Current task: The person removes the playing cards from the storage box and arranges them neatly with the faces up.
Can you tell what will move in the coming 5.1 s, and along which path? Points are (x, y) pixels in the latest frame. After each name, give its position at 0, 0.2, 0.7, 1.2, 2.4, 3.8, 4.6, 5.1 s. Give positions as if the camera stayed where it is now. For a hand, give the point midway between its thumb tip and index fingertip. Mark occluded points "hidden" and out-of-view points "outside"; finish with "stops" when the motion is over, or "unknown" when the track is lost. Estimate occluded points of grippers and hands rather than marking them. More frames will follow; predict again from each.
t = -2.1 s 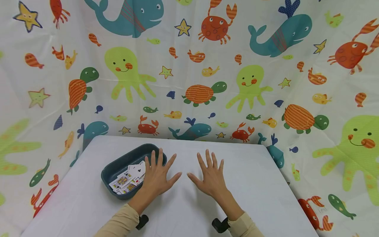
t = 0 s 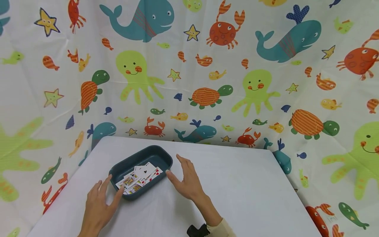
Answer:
king of clubs playing card: (128, 181) (128, 181) (128, 181) (128, 181) (126, 178) (126, 187) (132, 177) (139, 174)
left hand: (112, 183) (113, 187) (113, 187) (114, 184) (115, 186) (114, 197) stops
right hand: (168, 164) (164, 165) (152, 167) (138, 168) (119, 177) (120, 188) (125, 179) (131, 175)

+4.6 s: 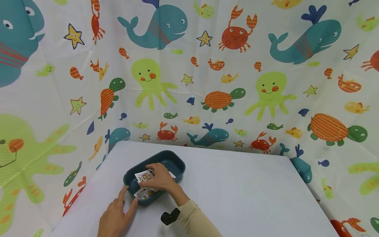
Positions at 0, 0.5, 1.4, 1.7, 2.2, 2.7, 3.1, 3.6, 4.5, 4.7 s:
king of clubs playing card: (145, 176) (151, 173) (176, 174) (185, 177) (195, 187) (198, 189) (201, 183) stops
right hand: (139, 177) (145, 173) (170, 173) (178, 178) (188, 188) (192, 190) (194, 185) stops

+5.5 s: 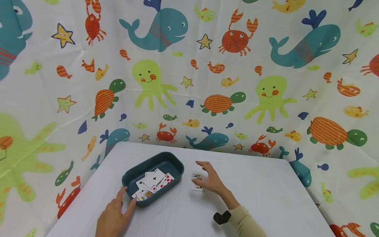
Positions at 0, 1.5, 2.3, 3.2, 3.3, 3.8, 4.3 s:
right hand: (190, 172) (151, 171) (147, 173) (146, 179) stops

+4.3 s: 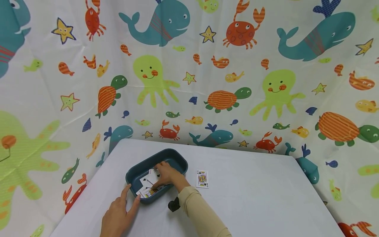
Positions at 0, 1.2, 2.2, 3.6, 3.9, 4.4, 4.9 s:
ace of clubs playing card: (157, 174) (159, 168) (179, 170) (217, 184) (222, 185) (221, 184) (219, 183)
right hand: (149, 179) (152, 167) (174, 167) (213, 181) (217, 183) (215, 183) (212, 183)

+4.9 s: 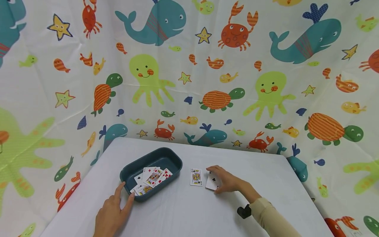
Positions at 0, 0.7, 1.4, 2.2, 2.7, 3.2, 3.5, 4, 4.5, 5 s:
right hand: (206, 181) (205, 181) (207, 179) (199, 169) (180, 168) (162, 167) (154, 170) (144, 176) (145, 177) (146, 179)

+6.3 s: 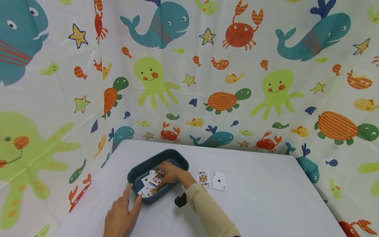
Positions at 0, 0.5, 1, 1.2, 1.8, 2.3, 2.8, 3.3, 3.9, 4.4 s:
red diamond face card: (159, 178) (159, 169) (165, 172) (169, 173) (200, 176) (221, 180) (237, 184) stops
right hand: (152, 180) (152, 172) (157, 174) (161, 174) (193, 176) (217, 181) (230, 186) stops

